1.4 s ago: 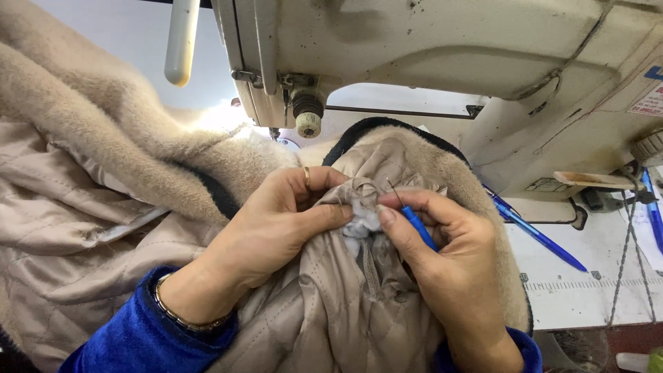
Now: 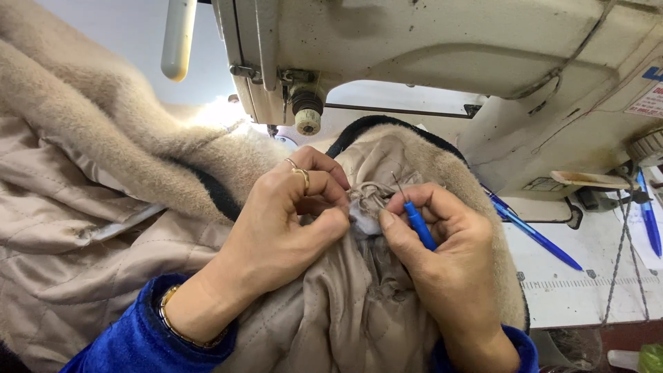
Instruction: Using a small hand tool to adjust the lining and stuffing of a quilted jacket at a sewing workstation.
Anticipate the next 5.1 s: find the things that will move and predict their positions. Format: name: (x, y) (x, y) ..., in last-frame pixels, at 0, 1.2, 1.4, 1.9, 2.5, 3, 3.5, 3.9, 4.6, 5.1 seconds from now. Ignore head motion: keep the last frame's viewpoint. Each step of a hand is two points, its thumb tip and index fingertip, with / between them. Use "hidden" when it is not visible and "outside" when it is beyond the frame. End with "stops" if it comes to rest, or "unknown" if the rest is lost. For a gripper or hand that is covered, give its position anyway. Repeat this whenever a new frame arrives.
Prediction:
small blue seam ripper: (417, 223) (438, 210) (441, 219) (438, 220) (442, 227) (442, 221) (429, 236) (436, 247) (423, 242) (439, 239)
left hand: (337, 214)/(345, 225) (371, 223)/(360, 219) (353, 222)/(357, 193) (336, 222)/(356, 223) (360, 214)/(365, 197) (360, 228)/(365, 206) (348, 212)/(341, 177) (335, 206)/(342, 204) (345, 217)/(350, 220) (355, 223)/(362, 222)
right hand: (382, 214)/(386, 221) (407, 194)/(395, 175) (394, 208)/(394, 211) (398, 202)/(393, 203) (386, 216)/(391, 219) (392, 216)/(400, 219) (361, 238)/(377, 232) (391, 218)/(400, 233) (372, 227)/(378, 230) (382, 216)/(385, 200)

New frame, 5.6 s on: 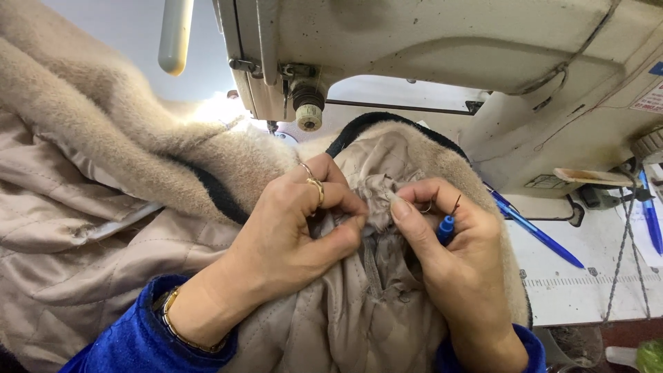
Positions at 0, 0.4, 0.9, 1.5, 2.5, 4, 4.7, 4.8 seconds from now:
left hand: (357, 225)/(367, 221) (354, 230)/(354, 228) (366, 209)/(353, 216) (374, 210)/(368, 215) (374, 216)/(368, 213) (364, 207)/(365, 200) stops
right hand: (397, 204)/(397, 214) (398, 202)/(395, 212) (389, 210)/(389, 215) (387, 207)/(386, 217) (391, 205)/(391, 212) (396, 215)/(376, 190) (401, 211)/(379, 189) (387, 218)/(376, 193)

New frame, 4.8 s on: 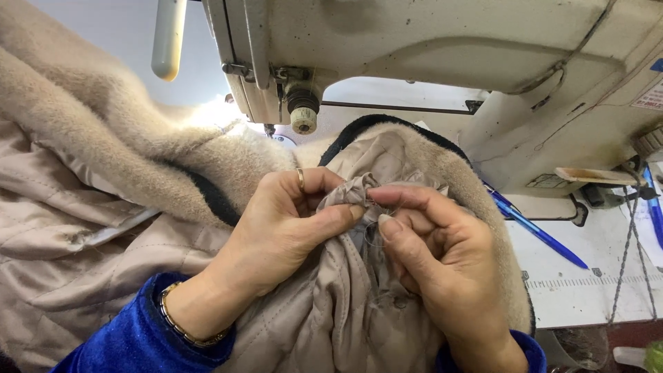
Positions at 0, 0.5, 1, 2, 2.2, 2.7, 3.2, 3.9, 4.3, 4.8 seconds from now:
small blue seam ripper: hidden hidden hidden (420, 197) (415, 197) (425, 228) (426, 225) (426, 240) stops
left hand: (362, 212)/(362, 207) (363, 211)/(361, 203) (371, 222)/(366, 219) (360, 217)/(364, 212) (358, 206)/(365, 211) (358, 206)/(360, 208) (368, 218)/(365, 229) (359, 204)/(360, 210) (361, 207)/(368, 213) (362, 213)/(367, 228)
right hand: (383, 222)/(372, 196) (394, 215)/(372, 190) (408, 208)/(380, 200) (431, 202)/(393, 208) (421, 206)/(390, 207) (387, 214)/(388, 210) (399, 211)/(402, 231) (381, 226)/(390, 218) (391, 217)/(394, 221) (397, 220)/(399, 220)

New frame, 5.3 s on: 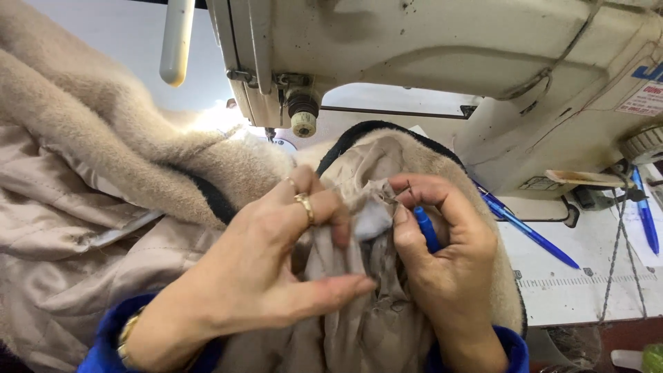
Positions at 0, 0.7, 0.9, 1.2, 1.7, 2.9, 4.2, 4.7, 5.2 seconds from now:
beige fleece jacket with quilted lining: (337, 264) (346, 296) (348, 296) (346, 298) (341, 296) (333, 293) (332, 299) (333, 294) (332, 279)
small blue seam ripper: (426, 228) (420, 215) (426, 212) (423, 218) (420, 218) (415, 222) (415, 218) (410, 216) (423, 247)
left hand: (367, 290)/(341, 245) (330, 205)/(336, 191) (340, 202)/(343, 215) (375, 227)/(351, 219) (363, 220)/(359, 218) (339, 176)/(339, 186) (353, 225)/(348, 224) (365, 206)/(348, 218) (349, 190)/(346, 203)
right hand: (403, 211)/(400, 207) (384, 208)/(387, 207) (388, 204)/(392, 208) (383, 213)/(386, 212) (383, 213)/(384, 214) (376, 223)/(380, 225) (382, 210)/(388, 218) (379, 204)/(382, 207) (379, 223)/(362, 196)

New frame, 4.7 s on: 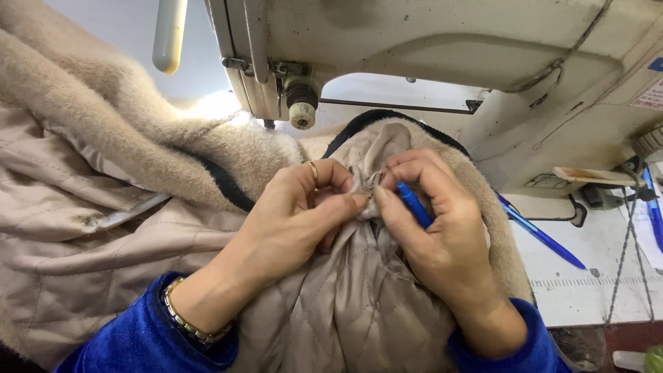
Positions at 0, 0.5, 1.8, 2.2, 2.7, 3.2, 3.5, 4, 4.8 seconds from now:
beige fleece jacket with quilted lining: (334, 280) (334, 266) (331, 269) (331, 270) (330, 270) (330, 269) (331, 270) (330, 272) (331, 277)
small blue seam ripper: (413, 204) (426, 235) (425, 237) (425, 237) (425, 237) (426, 236) (426, 235) hidden hidden
left hand: (368, 193)/(351, 205) (352, 177)/(349, 190) (353, 184)/(349, 188) (353, 185)/(347, 187) (353, 185)/(349, 189) (352, 184)/(350, 188) (353, 185)/(351, 191) (352, 188)/(350, 193) (353, 192)/(350, 198)
right hand: (382, 191)/(385, 194) (382, 210)/(365, 183) (383, 208)/(370, 188) (383, 206)/(370, 187) (381, 208)/(371, 190) (381, 205)/(370, 190) (382, 207)/(370, 192) (383, 206)/(373, 195) (380, 209)/(380, 201)

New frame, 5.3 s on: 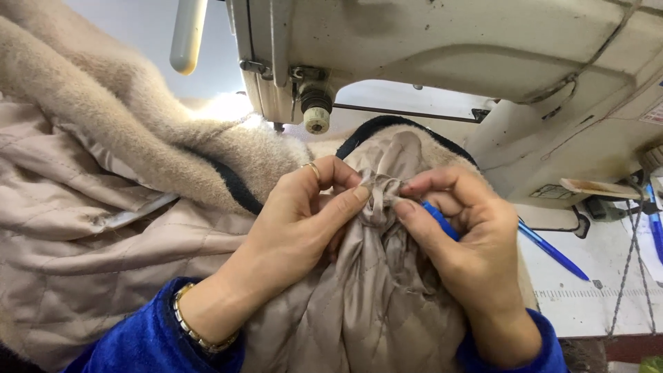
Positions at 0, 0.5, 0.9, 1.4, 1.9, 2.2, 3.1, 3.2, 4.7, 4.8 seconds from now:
small blue seam ripper: (438, 220) (430, 230) (443, 232) (442, 225) (449, 248) (431, 230) (434, 227) (431, 229) (438, 250) (438, 251)
left hand: (366, 190)/(358, 199) (373, 204)/(364, 216) (367, 208)/(363, 214) (370, 204)/(367, 211) (365, 200)/(366, 206) (374, 211)/(369, 188) (380, 200)/(354, 202) (392, 218)/(367, 212) (365, 193)/(361, 206) (366, 193)/(361, 207)
right hand: (399, 206)/(409, 194) (392, 211)/(399, 206) (415, 217)/(427, 196) (409, 205)/(416, 189) (406, 219)/(399, 202) (394, 215)/(400, 218) (397, 212)/(401, 214) (396, 215)/(400, 213) (394, 222)/(384, 200) (395, 221)/(385, 202)

